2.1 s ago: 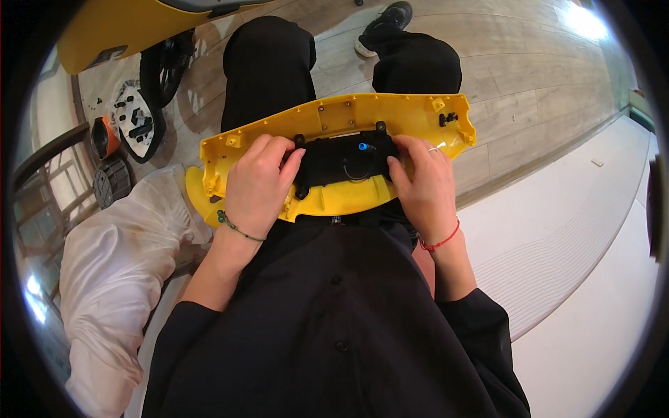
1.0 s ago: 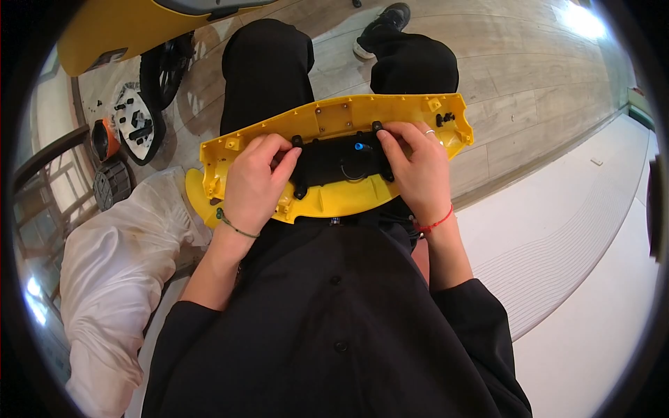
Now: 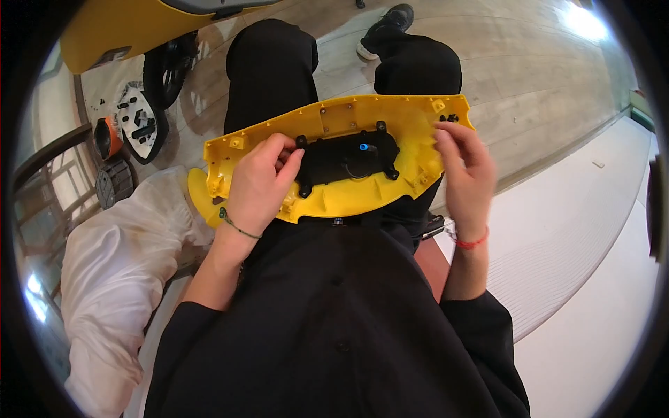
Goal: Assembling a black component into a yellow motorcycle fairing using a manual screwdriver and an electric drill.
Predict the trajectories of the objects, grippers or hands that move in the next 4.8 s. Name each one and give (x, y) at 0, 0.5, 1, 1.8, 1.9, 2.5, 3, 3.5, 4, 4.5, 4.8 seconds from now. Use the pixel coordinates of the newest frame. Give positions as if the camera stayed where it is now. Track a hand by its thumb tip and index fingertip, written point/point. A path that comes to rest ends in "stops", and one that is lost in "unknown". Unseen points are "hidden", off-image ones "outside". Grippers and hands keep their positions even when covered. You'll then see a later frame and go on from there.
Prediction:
left hand: (299, 154)/(290, 152) (296, 158)/(285, 148) (291, 169)/(278, 166) (295, 172)/(281, 171) (295, 170)/(281, 168) (297, 169)/(284, 169) (295, 169)/(282, 168) (291, 165)/(280, 168) (294, 192)/(287, 182) (300, 203)/(290, 195) (301, 203)/(286, 197)
right hand: (438, 137)/(439, 129) (481, 179)/(480, 177) (397, 179)/(404, 173) (396, 178)/(403, 169) (396, 174)/(403, 167) (397, 173)/(404, 165) (437, 170)/(456, 158) (395, 175)/(412, 162) (399, 172)/(410, 161) unknown

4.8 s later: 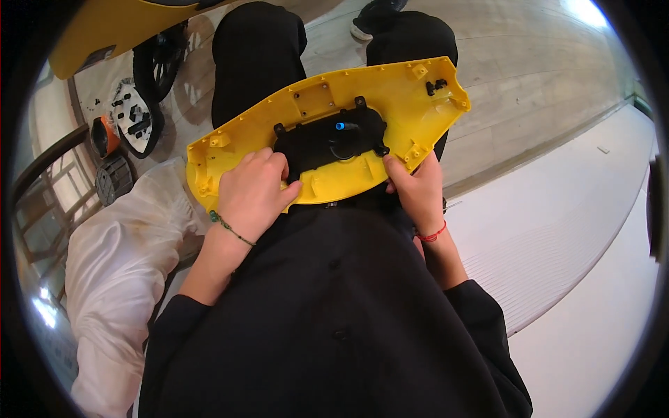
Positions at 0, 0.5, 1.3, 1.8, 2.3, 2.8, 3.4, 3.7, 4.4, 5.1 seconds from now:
yellow motorcycle fairing: (318, 109) (316, 108) (315, 108) (314, 107) (325, 112) (322, 110) (333, 116) (307, 116) (317, 121) (321, 120)
black component with blue connector: (330, 140) (331, 138) (329, 138) (329, 137) (338, 140) (336, 139) (347, 145) (314, 142) (327, 151) (336, 151)
small black screw: hidden hidden hidden hidden hidden hidden hidden hidden (430, 109) (395, 165)
left hand: (292, 186)/(277, 181) (297, 184)/(280, 179) (299, 182)/(282, 181) (300, 185)/(284, 184) (305, 183)/(290, 179) (306, 174)/(288, 171) (313, 176)/(295, 171) (280, 175)/(268, 175) (293, 185)/(284, 182) (324, 185)/(324, 177)
right hand: (389, 156)/(396, 148) (387, 156)/(395, 143) (386, 152)/(393, 146) (385, 151)/(393, 145) (389, 159)/(394, 153) (383, 164)/(385, 162) (425, 195)/(427, 200) (468, 150)/(468, 150) (430, 115)/(439, 105) (452, 139)/(460, 132)

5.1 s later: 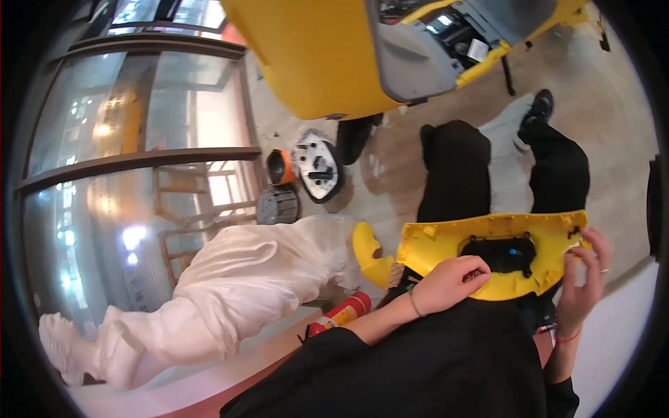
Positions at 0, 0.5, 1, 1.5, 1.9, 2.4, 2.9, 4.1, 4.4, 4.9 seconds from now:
red-handled screwdriver: hidden (557, 317) (557, 317) (535, 326) (520, 328) (541, 318) (540, 271) (563, 255) stops
black cordless drill: (551, 308) (551, 308) (551, 308) (551, 308) (551, 308) (551, 308) (551, 308) (552, 310) (570, 300) (620, 339)
small black screw: (532, 274) (495, 315) (487, 309) (487, 303) (485, 299) (485, 280) (470, 267) (456, 268) (470, 290) (476, 283)
left hand: (482, 279)/(483, 273) (487, 309)/(498, 305) (482, 305)/(487, 300) (488, 303)/(483, 300) (487, 302)/(481, 297) (484, 279)/(481, 279) (470, 267)/(466, 268) (454, 266)/(454, 269) (471, 286)/(466, 292) (473, 280)/(475, 282)
right hand: (570, 257)/(575, 253) (491, 321)/(506, 309) (498, 319)/(513, 303) (550, 321)/(549, 321) (525, 318)/(522, 324) (532, 312)/(530, 316) (528, 269)/(529, 271) (533, 313)/(535, 314) (550, 306)/(546, 312) (614, 352)/(632, 318)

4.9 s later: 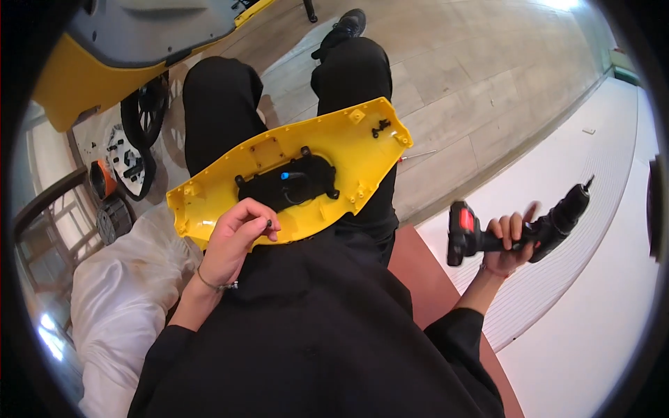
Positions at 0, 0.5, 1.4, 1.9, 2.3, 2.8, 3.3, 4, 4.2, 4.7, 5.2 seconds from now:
black cordless drill: (523, 234) (398, 257) (389, 269) (371, 271) (383, 264) (413, 252) (413, 225) (355, 207) (353, 198) (353, 174) (343, 184)
small black screw: (269, 223) (273, 211) (270, 221) (272, 219) (276, 212) (320, 186) (330, 159) (323, 154) (321, 155) (305, 155) (303, 155)
left hand: (262, 221)/(268, 223) (263, 208)/(271, 209) (263, 217)/(277, 224) (267, 209)/(278, 223) (272, 207)/(277, 218) (319, 179)/(321, 190) (320, 156)/(348, 153) (316, 154)/(341, 143) (319, 160)/(329, 161) (334, 170)/(348, 173) (339, 171)/(338, 180)
right hand: (521, 246)/(528, 205) (404, 287)/(416, 236) (407, 301)/(414, 266) (400, 298)/(405, 270) (403, 296)/(408, 266) (428, 291)/(430, 252) (429, 269)/(428, 243) (399, 253)/(394, 221) (399, 249)/(398, 224) (391, 225)/(398, 198) (381, 234)/(394, 216)

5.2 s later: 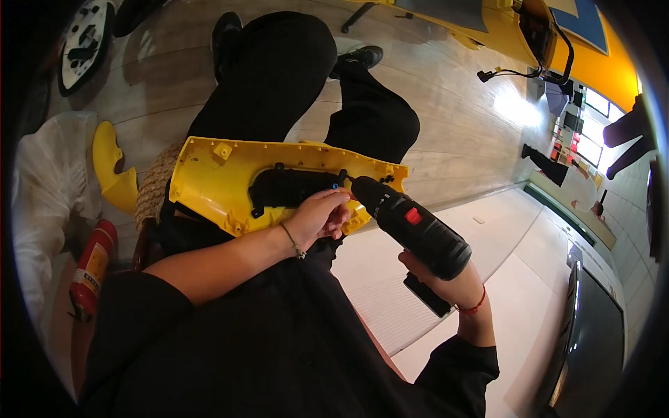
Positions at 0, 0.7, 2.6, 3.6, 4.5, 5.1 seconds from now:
black cordless drill: (417, 232) (416, 231) (411, 270) (371, 298) (366, 297) (358, 300)
left hand: (346, 195)/(343, 203) (346, 200)/(357, 205) (359, 201)/(362, 195) (327, 221)/(330, 223) (325, 218)/(329, 223) (323, 214)/(323, 223)
right hand: (403, 262)/(408, 253) (407, 260)/(413, 253) (390, 291)/(395, 267) (365, 315)/(366, 294) (358, 312)/(360, 291) (367, 303)/(366, 283)

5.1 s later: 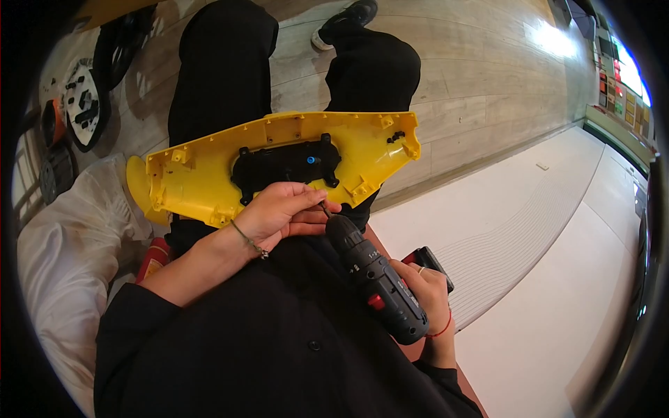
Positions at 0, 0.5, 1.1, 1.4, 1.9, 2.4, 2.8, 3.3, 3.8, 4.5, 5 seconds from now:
black cordless drill: (383, 284) (386, 281) (378, 268) (382, 266) (384, 269) (377, 266) (373, 262) (373, 258) (377, 259) (376, 255) (368, 254)
small black screw: (321, 204) (336, 198) (337, 187) (337, 186) (336, 187) (335, 187) (335, 186) (333, 181) stops
left hand: (320, 190)/(326, 200) (335, 185)/(345, 197) (334, 195)/(342, 201) (331, 199)/(334, 201) (332, 205)/(332, 188) (330, 195)/(338, 200) (333, 192)/(337, 203) (307, 222)/(316, 208) (270, 129)/(278, 116) (272, 129)/(280, 117) unknown
right hand: (394, 287)/(390, 263) (389, 287)/(391, 263) (377, 288)/(383, 259) (377, 289)/(382, 261) (372, 297)/(376, 269) (368, 292)/(373, 265) (366, 283)/(373, 256) (364, 282)/(369, 256) (364, 283)/(367, 261) (369, 275)/(377, 269) (370, 272)/(377, 258)

